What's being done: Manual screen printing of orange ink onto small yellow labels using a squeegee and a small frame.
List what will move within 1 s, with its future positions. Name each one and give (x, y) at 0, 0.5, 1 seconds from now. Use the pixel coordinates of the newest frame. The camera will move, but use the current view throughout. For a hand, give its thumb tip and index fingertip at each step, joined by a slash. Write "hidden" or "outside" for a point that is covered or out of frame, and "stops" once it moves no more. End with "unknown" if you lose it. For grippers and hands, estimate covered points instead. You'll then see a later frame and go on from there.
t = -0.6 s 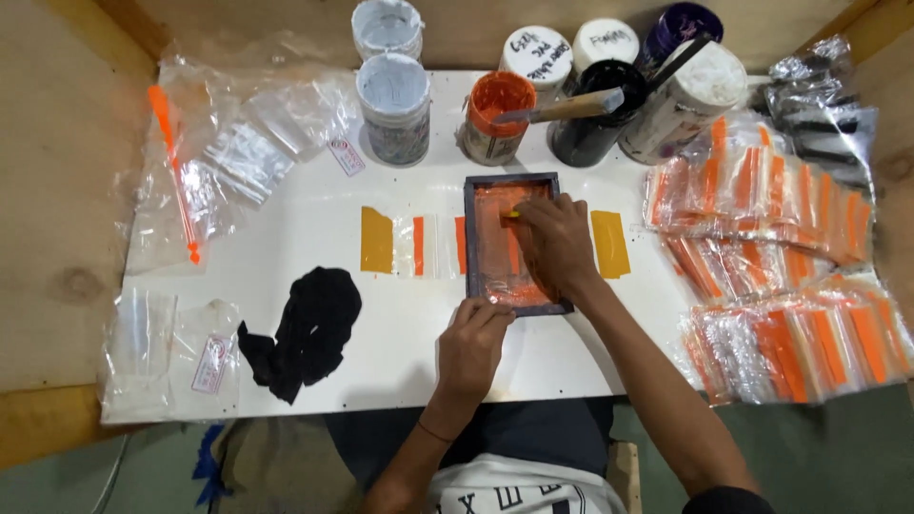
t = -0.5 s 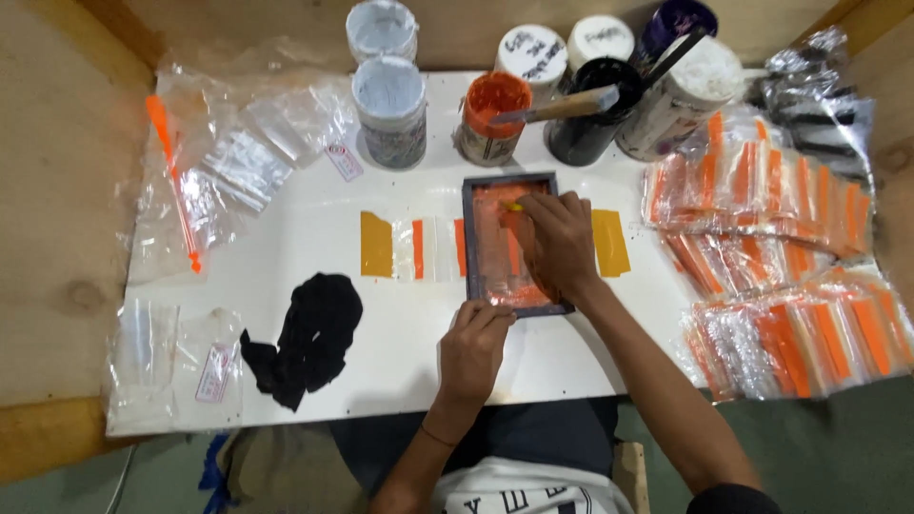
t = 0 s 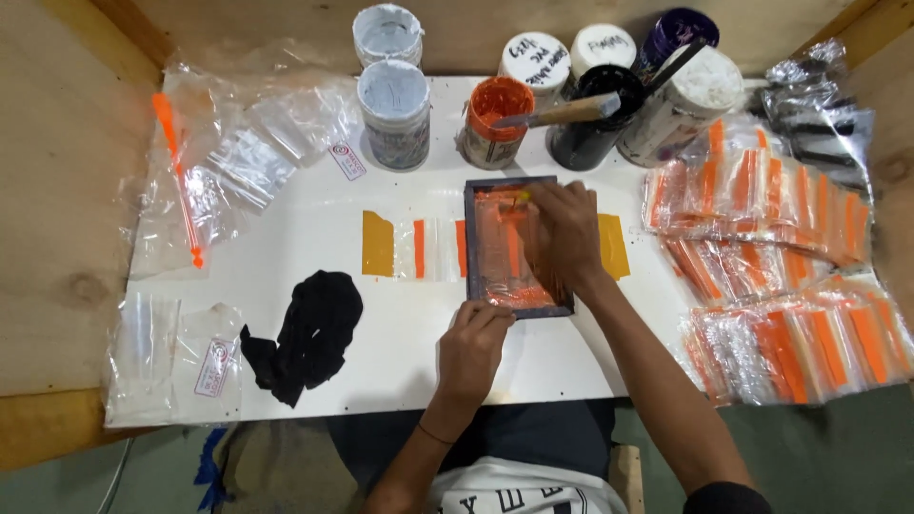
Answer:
small yellow squeegee: (520, 198) (510, 206) (510, 240)
right hand: (537, 195)/(519, 196) (525, 200)/(510, 201) (519, 243)/(514, 239)

